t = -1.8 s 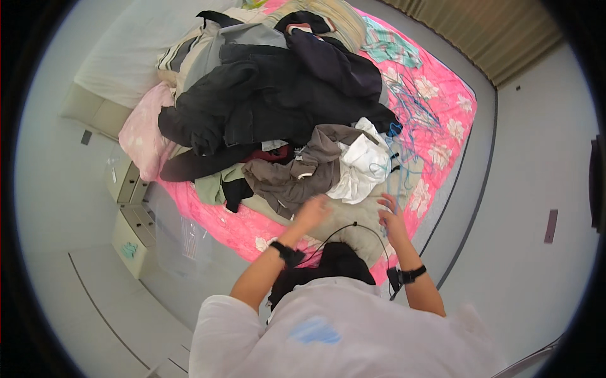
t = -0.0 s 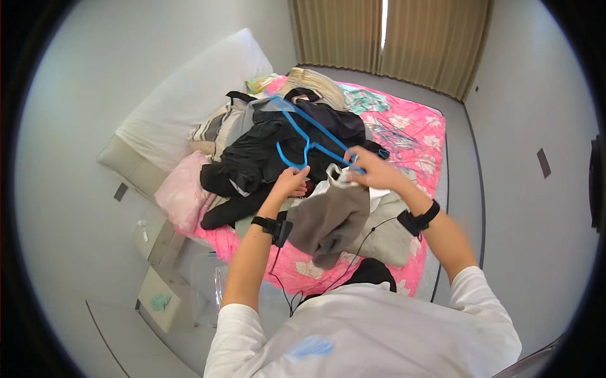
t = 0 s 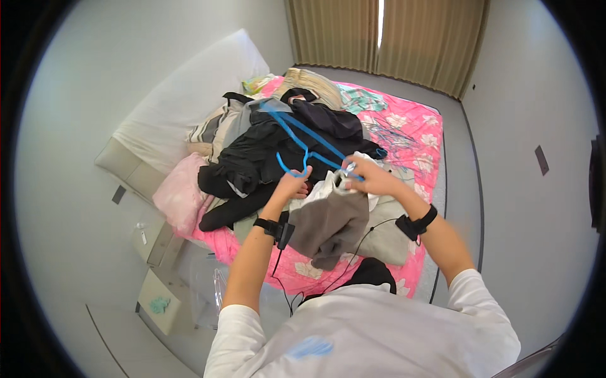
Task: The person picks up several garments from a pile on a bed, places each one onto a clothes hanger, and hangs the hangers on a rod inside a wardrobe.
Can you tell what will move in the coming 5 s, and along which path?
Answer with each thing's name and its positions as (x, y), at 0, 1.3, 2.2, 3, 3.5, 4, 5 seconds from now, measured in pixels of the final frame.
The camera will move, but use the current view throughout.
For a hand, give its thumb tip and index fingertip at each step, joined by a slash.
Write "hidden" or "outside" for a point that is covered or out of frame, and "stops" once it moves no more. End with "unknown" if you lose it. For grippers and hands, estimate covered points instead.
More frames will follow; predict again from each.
brown sweatshirt with white collar: (329, 222) (321, 235) (294, 217) (279, 258) outside hidden hidden
blue clothes hanger: (309, 142) (362, 210) (293, 191) (259, 244) outside hidden hidden
left hand: (312, 167)/(306, 179) (310, 189)/(305, 186) (262, 192)/(248, 187) (251, 261)/(238, 261) outside unknown
right hand: (347, 187)/(350, 183) (403, 242)/(385, 231) (331, 219)/(318, 220) (297, 227)/(291, 217) (275, 352)/(264, 340) outside unknown

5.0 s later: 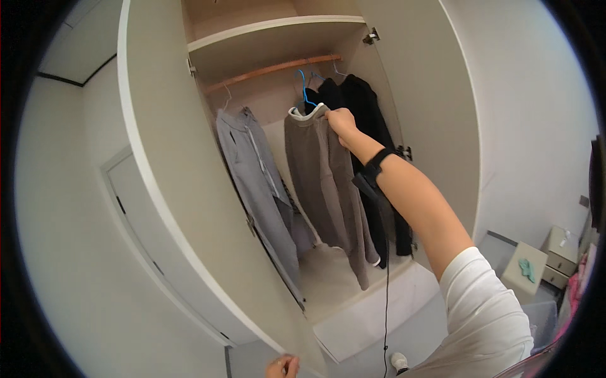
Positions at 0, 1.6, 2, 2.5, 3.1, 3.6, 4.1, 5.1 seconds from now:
brown sweatshirt with white collar: (327, 189) (337, 149) (387, 186) hidden hidden hidden hidden hidden
blue clothes hanger: (308, 100) (315, 78) hidden hidden hidden hidden hidden hidden
left hand: (296, 360)/(294, 358) (282, 361)/(279, 364) (327, 366)/(321, 367) unknown
right hand: (327, 115)/(327, 120) (351, 178)/(355, 160) (458, 240)/(458, 210) unknown

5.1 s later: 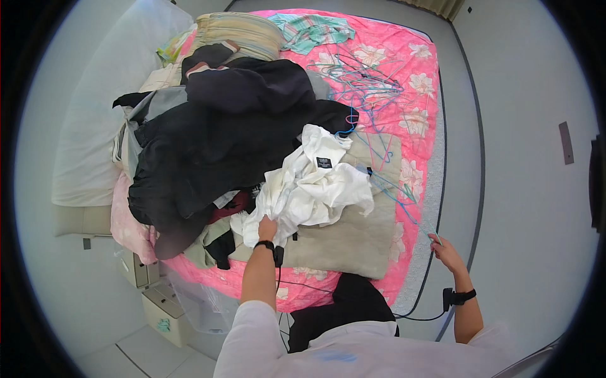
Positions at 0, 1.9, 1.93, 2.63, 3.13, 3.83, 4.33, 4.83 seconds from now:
white shirt: (308, 187) (310, 204) (309, 204) (245, 255) (177, 335) hidden outside outside
green clothes hanger: (398, 198) (328, 121) (328, 125) (301, 191) (229, 255) (146, 299) (134, 335) (154, 352)
blue clothes hanger: hidden hidden hidden (366, 177) (369, 195) (356, 166) stops
left hand: (278, 219)/(266, 215) (254, 241)/(253, 241) (256, 240)/(255, 241) (142, 208)/(141, 205) (57, 271)/(55, 265) unknown
right hand: (433, 245)/(429, 235) (415, 173)/(411, 159) (416, 172)/(411, 160) (412, 252)/(393, 240) (351, 310)/(321, 302) (192, 349)/(185, 350) (202, 373)/(182, 359) (157, 343)/(165, 338)

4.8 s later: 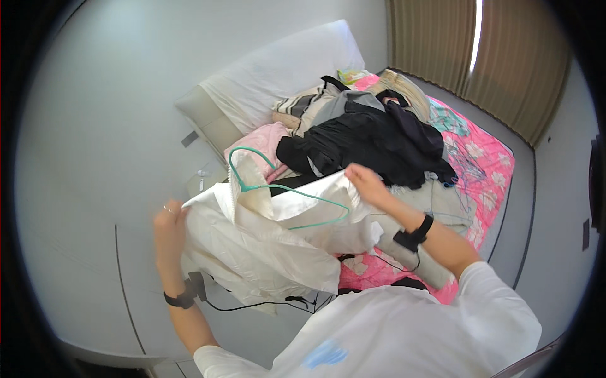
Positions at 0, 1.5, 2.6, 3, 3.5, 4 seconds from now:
white shirt: (270, 236) outside outside outside hidden hidden
green clothes hanger: (284, 200) (228, 377) hidden outside hidden hidden
left hand: (184, 209)/(179, 212) outside unknown
right hand: (346, 173)/(349, 179) outside outside outside unknown

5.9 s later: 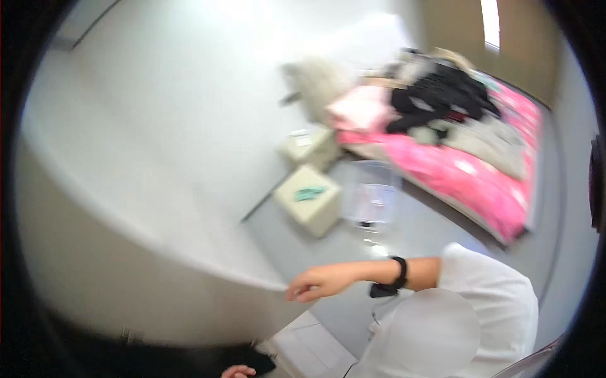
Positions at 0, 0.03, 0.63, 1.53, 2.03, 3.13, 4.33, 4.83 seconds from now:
dark sweater with orange and white trim: (459, 83) (459, 83) (459, 83) (459, 83) (459, 83) (459, 83) (470, 106) (474, 141)
blue clothes hanger: hidden hidden (525, 151) (525, 151) (525, 151) (525, 151) (526, 162) (530, 164)
left hand: (234, 372)/(234, 370) (247, 363)/(248, 361) (460, 213)/(455, 215) (493, 109)/(493, 111) (483, 90)/(483, 93) (473, 99)/(470, 99) (486, 97)/(486, 93) (480, 136)/(476, 136)
right hand: (304, 298)/(295, 296) (311, 292)/(303, 291) (522, 176)/(517, 175) (549, 34)/(547, 34) (576, 91)/(575, 91) (532, 168)/(530, 162) (532, 178)/(532, 173) (533, 181)/(531, 182)

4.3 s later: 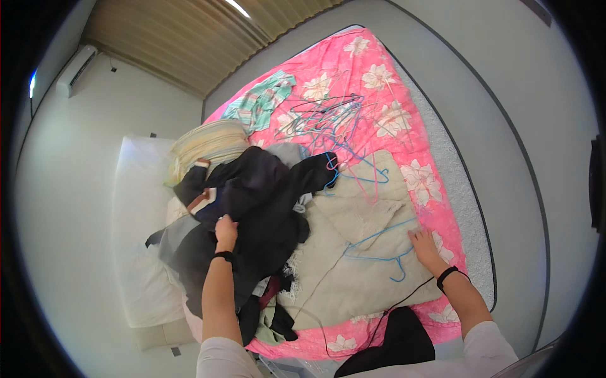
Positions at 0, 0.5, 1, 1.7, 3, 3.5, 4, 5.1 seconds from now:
dark sweater with orange and white trim: (248, 184) (284, 259) (274, 319) outside outside (222, 371) (262, 367) outside
blue clothes hanger: (386, 246) (398, 229) (339, 253) outside outside (91, 325) outside outside
left hand: (236, 226)/(229, 222) (289, 347)/(286, 348) (258, 370)/(255, 369) outside outside outside/(198, 375) (193, 365)/(194, 362) outside
right hand: (417, 245)/(412, 233) (422, 252)/(418, 239) (375, 274)/(369, 274) outside outside (119, 357)/(122, 358) outside outside

